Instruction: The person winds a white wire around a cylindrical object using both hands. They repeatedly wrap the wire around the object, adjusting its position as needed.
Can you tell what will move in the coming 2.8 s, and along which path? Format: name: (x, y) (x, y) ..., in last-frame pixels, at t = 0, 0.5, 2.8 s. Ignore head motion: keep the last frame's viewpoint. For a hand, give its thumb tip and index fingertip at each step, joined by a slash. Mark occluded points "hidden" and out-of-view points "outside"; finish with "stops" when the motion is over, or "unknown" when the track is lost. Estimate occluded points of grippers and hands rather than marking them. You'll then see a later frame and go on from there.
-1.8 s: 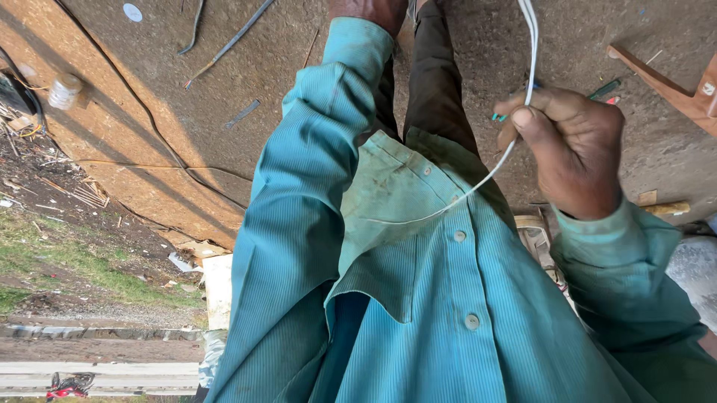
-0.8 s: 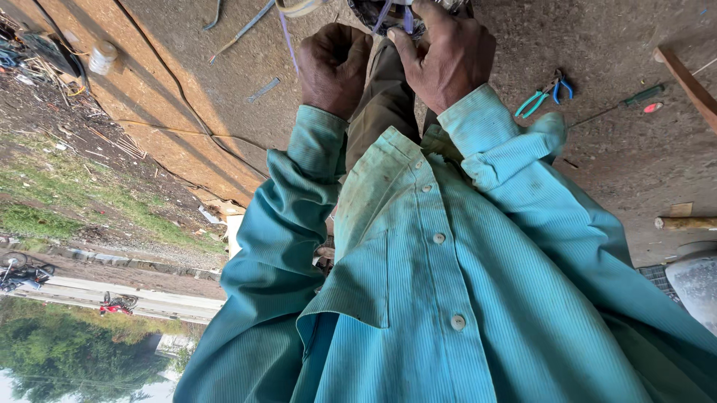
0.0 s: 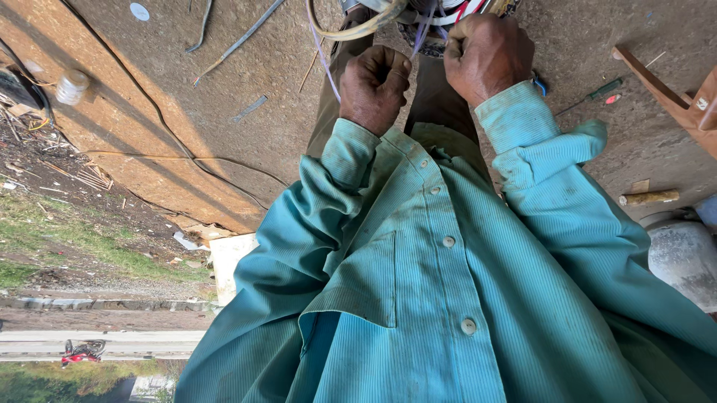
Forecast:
pale purple binding strip: (420, 40) (411, 45) (302, 81)
left hand: (403, 63)/(404, 74) (397, 64)/(396, 70) (386, 56)/(380, 59)

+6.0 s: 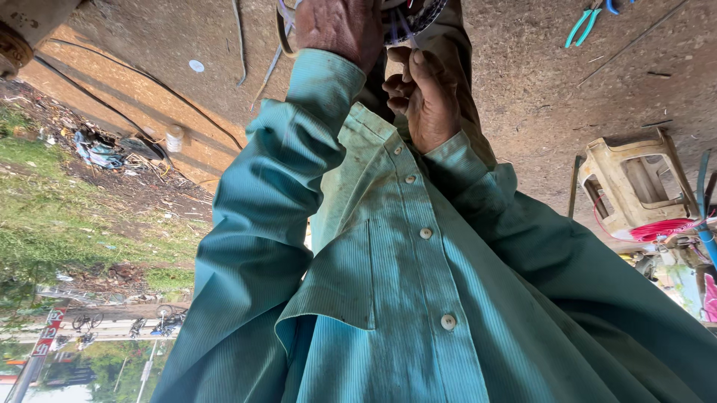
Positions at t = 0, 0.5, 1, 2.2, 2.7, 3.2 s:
pale purple binding strip: (410, 36) (388, 55) (405, 42) (371, 17) (385, 57) (384, 60)
right hand: (421, 58)/(405, 64) (376, 106)/(385, 105) (420, 56)/(406, 41) (365, 33)/(363, 28) (388, 71)/(378, 70) (380, 89)/(380, 93)

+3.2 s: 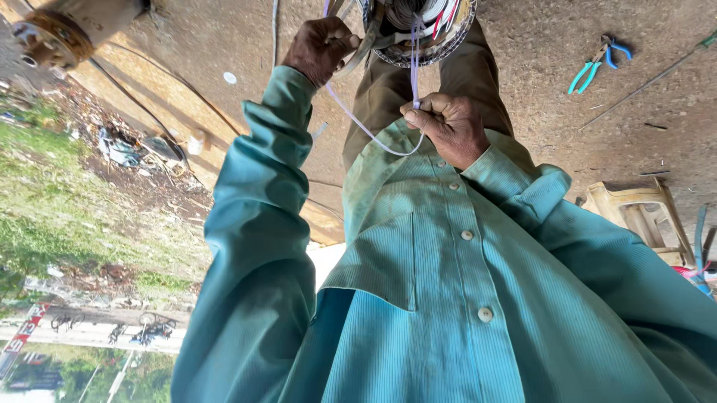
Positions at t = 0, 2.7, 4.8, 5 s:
pale purple binding strip: (414, 90) (335, 120) (345, 106) (395, 71)
left hand: (357, 41)/(353, 45) (375, 68)/(378, 75) (381, 77)/(402, 102) (385, 81)/(403, 107)

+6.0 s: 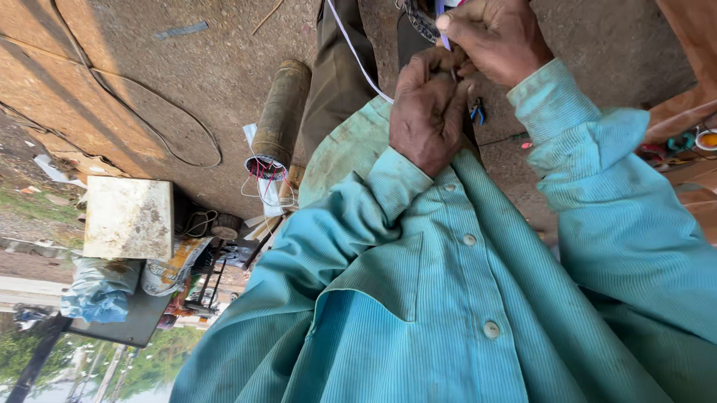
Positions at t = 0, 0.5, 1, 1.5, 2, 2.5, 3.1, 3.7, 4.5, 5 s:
pale purple binding strip: (444, 36) (482, 55) (470, 58) (475, 58) (476, 56) (495, 44) (408, 22) (391, 32) (415, 47) (370, 73)
left hand: (469, 88)/(457, 90) (480, 95)/(474, 107) (463, 27)/(470, 55) (463, 43)/(473, 56) (456, 76)/(448, 92) (435, 19)/(458, 40) (418, 18)/(436, 48) (424, 30)/(439, 55) (392, 95)/(406, 84) (417, 31)/(421, 19)
right hand: (443, 23)/(447, 29) (465, 25)/(472, 22) (474, 68)/(476, 66) (482, 69)/(485, 68) outside outside (487, 2)/outside (469, 17)/outside (423, 59)/(411, 56) (404, 52)/(414, 56)

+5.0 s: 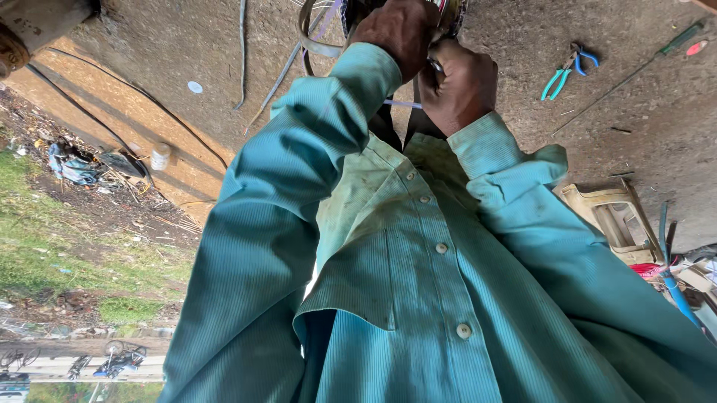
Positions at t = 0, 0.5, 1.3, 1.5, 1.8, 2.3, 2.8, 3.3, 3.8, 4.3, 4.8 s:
pale purple binding strip: (403, 104) (404, 126) (364, 157) (380, 75) (374, 75) (370, 78) (391, 60) (402, 56) (419, 57) (436, 57) (439, 60)
left hand: (432, 32)/(430, 18) (395, 66)/(401, 47) outside unknown
right hand: (420, 64)/(433, 61) (419, 69)/(417, 75) (393, 93)/(391, 106) (389, 95)/(385, 105) (394, 93)/(387, 95) (390, 94)/(386, 111) (418, 72)/(412, 66) (438, 42)/(431, 67) (458, 63)/(443, 81) (477, 69)/(458, 85) (487, 69)/(465, 89)

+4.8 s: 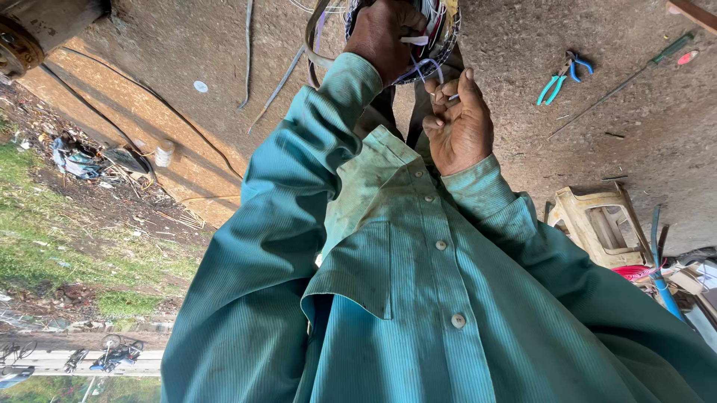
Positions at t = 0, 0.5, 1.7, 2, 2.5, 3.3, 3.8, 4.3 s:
pale purple binding strip: (429, 67) (438, 67) (423, 62) (414, 57) (395, 63) (337, 92) (317, 110) (317, 102)
left hand: (413, 36)/(421, 24) (419, 37)/(416, 25) (403, 48)/(412, 20) (398, 42)/(397, 27) (373, 34)/(374, 29) (306, 67)/(319, 48) (287, 56)/(286, 53) (293, 70)/(287, 71)
right hand: (473, 76)/(453, 94) (484, 70)/(463, 89) (464, 50)/(445, 72) (452, 49)/(436, 70) (428, 64)/(413, 86) (377, 104)/(365, 123) (348, 122)/(338, 140) (350, 112)/(337, 131)

